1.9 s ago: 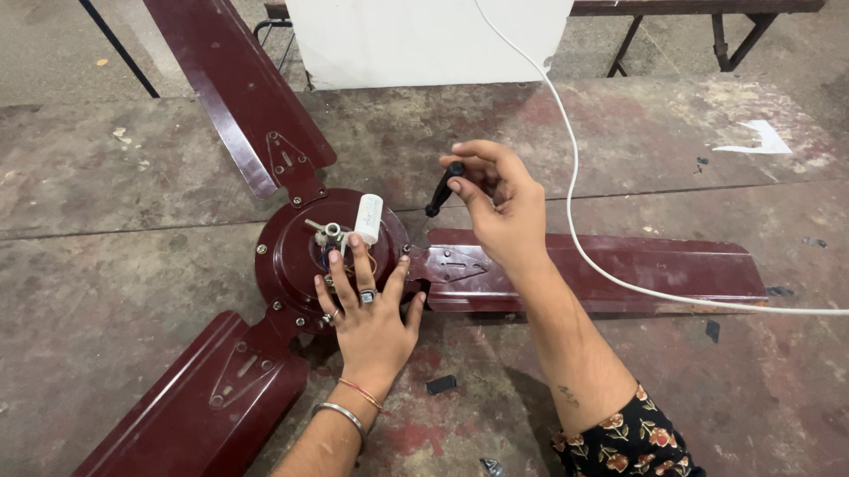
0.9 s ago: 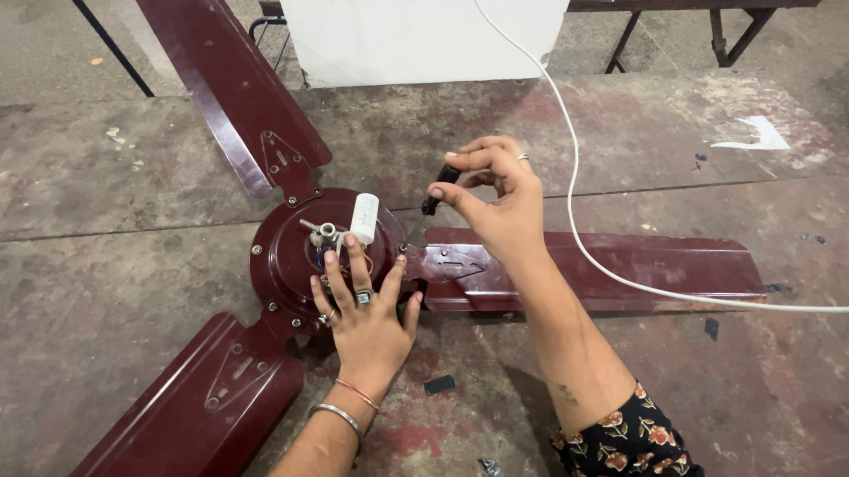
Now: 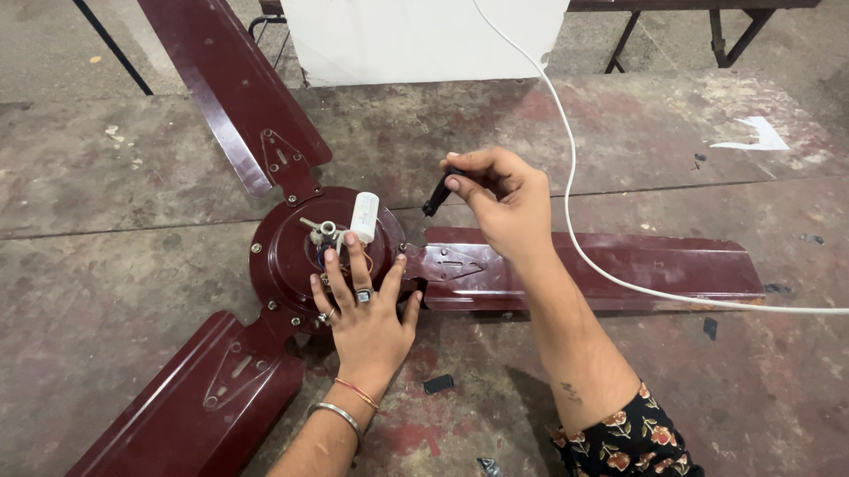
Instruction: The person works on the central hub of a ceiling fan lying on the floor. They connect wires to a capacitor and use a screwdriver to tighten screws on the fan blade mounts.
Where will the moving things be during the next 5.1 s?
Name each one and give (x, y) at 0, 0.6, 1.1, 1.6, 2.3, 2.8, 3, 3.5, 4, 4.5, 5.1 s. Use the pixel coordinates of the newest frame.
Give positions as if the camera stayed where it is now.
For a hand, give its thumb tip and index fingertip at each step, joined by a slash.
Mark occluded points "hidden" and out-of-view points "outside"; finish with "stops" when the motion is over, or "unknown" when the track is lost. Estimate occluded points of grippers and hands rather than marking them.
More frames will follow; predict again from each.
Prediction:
right hand: (451, 182)/(453, 163) (441, 185)/(445, 165) (455, 176)/(464, 153) (440, 188)/(445, 169) (431, 190)/(445, 161) (429, 190)/(441, 158) (441, 183)/(444, 153) (441, 181)/(446, 154) (442, 182)/(455, 156) (442, 188)/(445, 149) (438, 192)/(436, 166)

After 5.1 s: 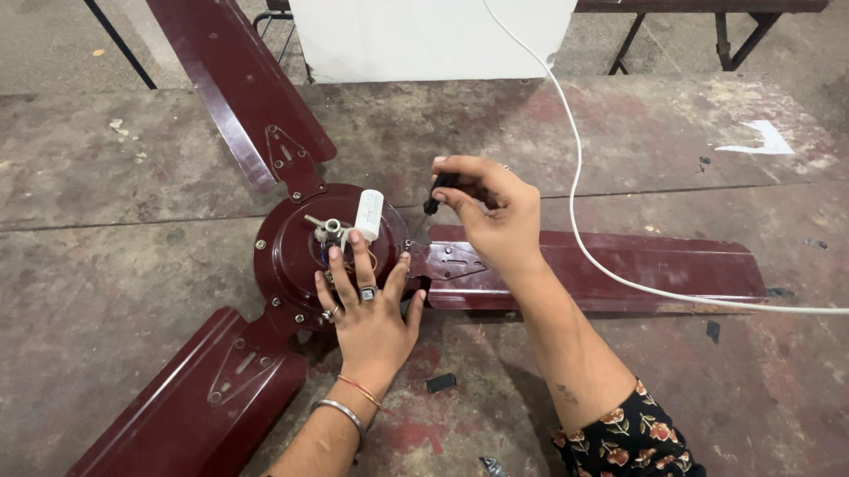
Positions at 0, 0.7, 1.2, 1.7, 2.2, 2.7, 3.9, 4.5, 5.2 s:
right hand: (444, 190)/(443, 164) (443, 191)/(442, 171) (442, 187)/(445, 157) (434, 192)/(450, 161) (438, 194)/(459, 149) (431, 200)/(443, 163) (454, 183)/(471, 155) (454, 186)/(459, 155) (445, 183)/(461, 154)

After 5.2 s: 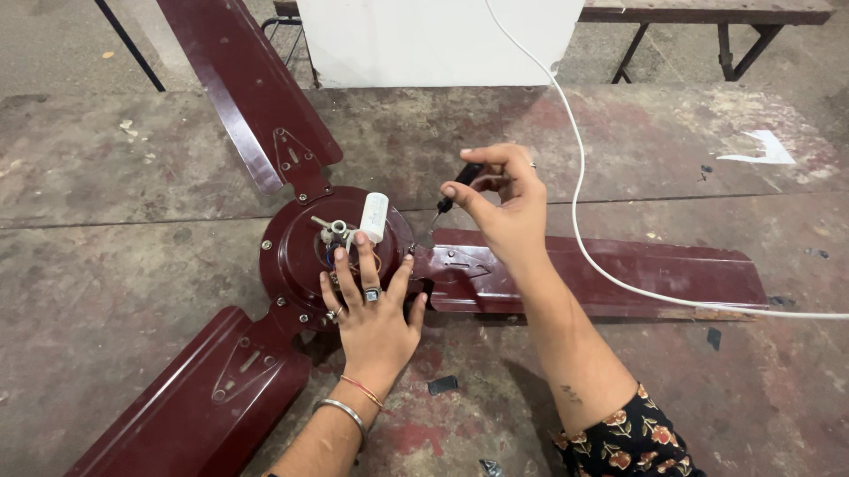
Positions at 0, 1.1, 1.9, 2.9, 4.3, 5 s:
black-handled screwdriver: (446, 204) (446, 209) (440, 209) (439, 204) (446, 204) (496, 221)
left hand: (423, 295)/(408, 260) (421, 296)/(408, 261) (421, 295)/(407, 259) (421, 295)/(408, 260) (453, 324)/(431, 267) (454, 325)/(431, 268)
right hand: (450, 188)/(465, 159) (459, 185)/(471, 164) (447, 198)/(457, 167) (451, 192)/(452, 153) (452, 194)/(476, 162) (477, 193)/(477, 175)

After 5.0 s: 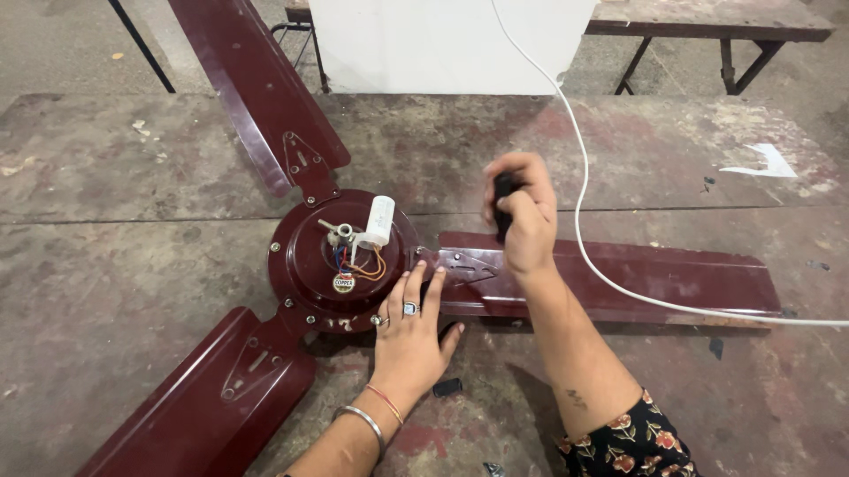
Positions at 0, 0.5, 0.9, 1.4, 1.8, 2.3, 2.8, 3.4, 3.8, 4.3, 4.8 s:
black-handled screwdriver: (503, 225) (447, 259) (447, 264) (454, 266) (470, 276) (523, 242) (529, 246) (536, 251) (540, 249) (733, 383) (820, 425)
small silver screw: (419, 250) (417, 249) (418, 250) (420, 250) (419, 250) (480, 220) (485, 223) (484, 224) (490, 221) (657, 339) (713, 363)
left hand: (460, 328)/(438, 271) (458, 327)/(435, 279) (459, 328)/(435, 286) (458, 329)/(435, 287) (459, 329)/(436, 288) (459, 329)/(440, 275) (458, 328)/(442, 277) (458, 329)/(441, 277) (457, 327)/(442, 274) (460, 323)/(441, 268) (436, 322)/(415, 289)
right hand: (485, 197)/(485, 179) (414, 254)/(429, 244) (425, 263)/(420, 253) (423, 258)/(420, 246) (419, 258)/(420, 247) (479, 222)/(484, 212) (489, 224)/(491, 217) (487, 226)/(489, 213) (495, 220)/(490, 209) (671, 350)/(669, 325) (735, 372)/(740, 349)

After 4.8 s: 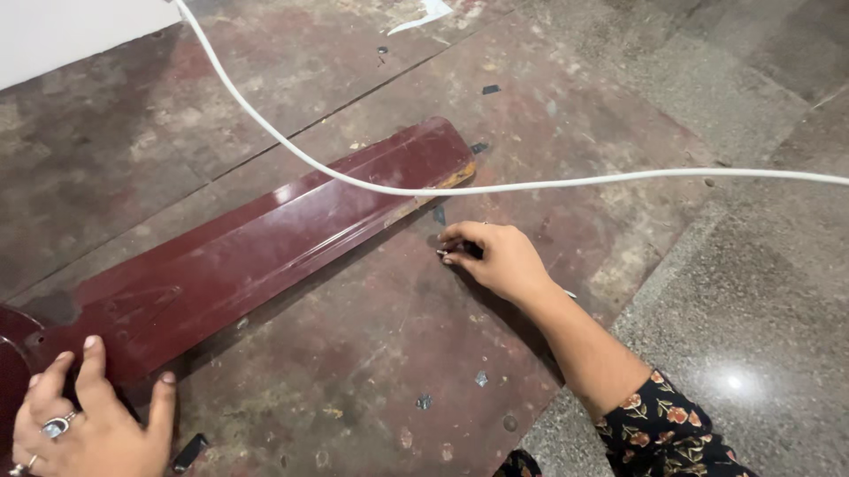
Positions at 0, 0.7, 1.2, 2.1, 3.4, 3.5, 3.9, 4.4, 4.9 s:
black-handled screwdriver: (512, 268) (515, 271) (380, 342) (39, 319) (9, 363) (2, 364) outside (15, 358) outside
small silver screw: (442, 253) (436, 259) (442, 272) stops
left hand: (161, 385)/(95, 373) (167, 391)/(103, 370) (169, 391)/(102, 374) (140, 405)/(72, 370) (145, 414)/(93, 371) (145, 413)/(93, 371) (147, 412)/(93, 369) (150, 415)/(108, 368) (157, 406)/(114, 365)
right hand: (449, 259)/(445, 236) (441, 270)/(438, 245) (320, 389)/(314, 375) (48, 303)/(59, 255) (21, 349)/outside (15, 353)/outside outside outside/(1, 312) outside

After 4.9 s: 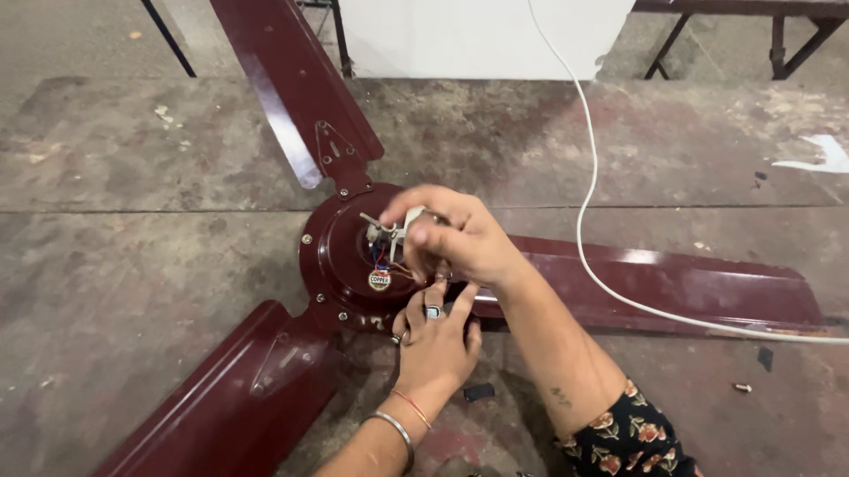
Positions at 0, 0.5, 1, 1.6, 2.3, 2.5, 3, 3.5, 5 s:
black-handled screwdriver: (442, 238) (456, 226) (502, 253) (519, 276) outside (569, 378) (521, 245) (501, 245) (508, 254)
right hand: (418, 222)/(395, 223) (459, 165)/(481, 214) (566, 183)/(545, 234) (543, 207)/(536, 255) outside (537, 407)/(537, 408) (594, 169)/(579, 231) (560, 167)/(552, 225) (588, 186)/(552, 227)

